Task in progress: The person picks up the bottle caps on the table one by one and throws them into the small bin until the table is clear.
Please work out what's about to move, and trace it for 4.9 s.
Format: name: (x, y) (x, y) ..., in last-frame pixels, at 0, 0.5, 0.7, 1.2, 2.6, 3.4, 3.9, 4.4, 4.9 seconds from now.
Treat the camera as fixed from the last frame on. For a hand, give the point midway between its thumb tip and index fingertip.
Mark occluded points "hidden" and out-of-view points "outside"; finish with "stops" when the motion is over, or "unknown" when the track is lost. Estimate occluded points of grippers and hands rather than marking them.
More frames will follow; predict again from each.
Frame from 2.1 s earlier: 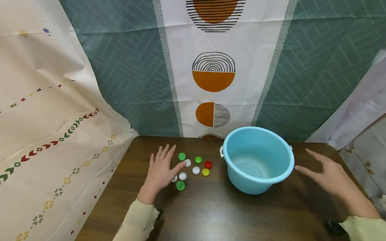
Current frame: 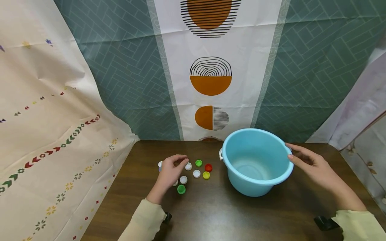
white bottle cap: (160, 164) (160, 164) (160, 164) (160, 164) (160, 164) (161, 151) (167, 139) (186, 130) (212, 129)
left hand: (185, 159) (161, 150) (156, 154) (156, 164) (159, 166) (161, 152) (167, 140) (187, 131) (213, 130)

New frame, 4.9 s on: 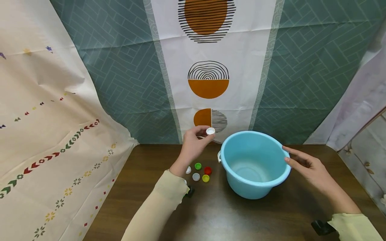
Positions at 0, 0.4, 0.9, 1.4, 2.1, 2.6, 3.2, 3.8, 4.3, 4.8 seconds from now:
white bottle cap: (210, 131) (226, 134) (241, 138) (248, 143) (249, 143) (244, 168) stops
left hand: (211, 132) (227, 134) (242, 140) (250, 145) (250, 146) (250, 143) (239, 135) (201, 131) (172, 150) (164, 168)

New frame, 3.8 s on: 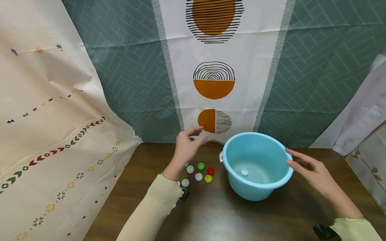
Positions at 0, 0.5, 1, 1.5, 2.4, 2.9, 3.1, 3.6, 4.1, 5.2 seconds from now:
blue bottle cap: (170, 171) (170, 171) (170, 171) (170, 172) (169, 172) (169, 171) (169, 169) (168, 161) (167, 154) (173, 144)
left hand: (204, 132) (175, 149) (166, 166) (168, 174) (169, 174) (169, 173) (169, 171) (168, 162) (167, 155) (173, 146)

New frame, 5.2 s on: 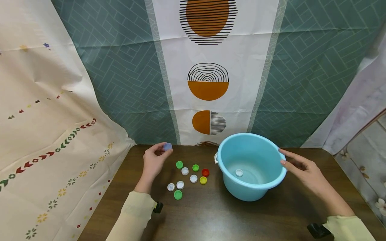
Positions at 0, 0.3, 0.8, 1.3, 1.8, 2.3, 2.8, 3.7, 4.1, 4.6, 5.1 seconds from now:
blue bottle cap: (167, 147) (170, 144) (178, 142) (189, 140) (206, 137) (220, 136) (233, 137) (247, 141) (251, 159) (256, 184) (256, 184)
left hand: (168, 148) (170, 145) (178, 143) (190, 141) (206, 138) (220, 136) (235, 138) (248, 141) (249, 141) (249, 141) (240, 138)

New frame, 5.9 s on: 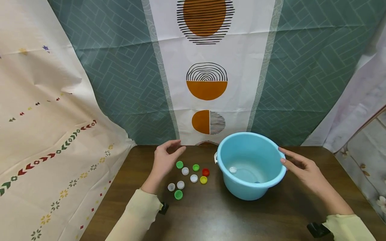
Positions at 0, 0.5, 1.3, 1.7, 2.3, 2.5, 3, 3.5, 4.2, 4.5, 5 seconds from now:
white bottle cap: (171, 187) (171, 187) (171, 187) (171, 187) (170, 186) (170, 185) (167, 180) (165, 173) (162, 162) (160, 157) (163, 149)
left hand: (181, 145) (169, 163) (171, 191) (171, 190) (170, 190) (169, 189) (167, 183) (164, 175) (161, 163) (160, 157) (163, 150)

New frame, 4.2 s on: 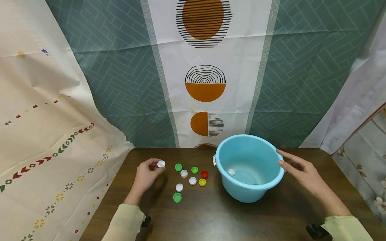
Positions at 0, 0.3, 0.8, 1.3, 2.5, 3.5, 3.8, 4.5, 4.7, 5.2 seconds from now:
white bottle cap: (161, 164) (159, 158) (162, 151) (169, 146) (190, 138) (218, 136) (227, 135) (241, 138) (242, 139) (242, 179)
left hand: (160, 165) (159, 159) (162, 152) (169, 147) (190, 139) (218, 136) (227, 136) (241, 140) (243, 140) (245, 141)

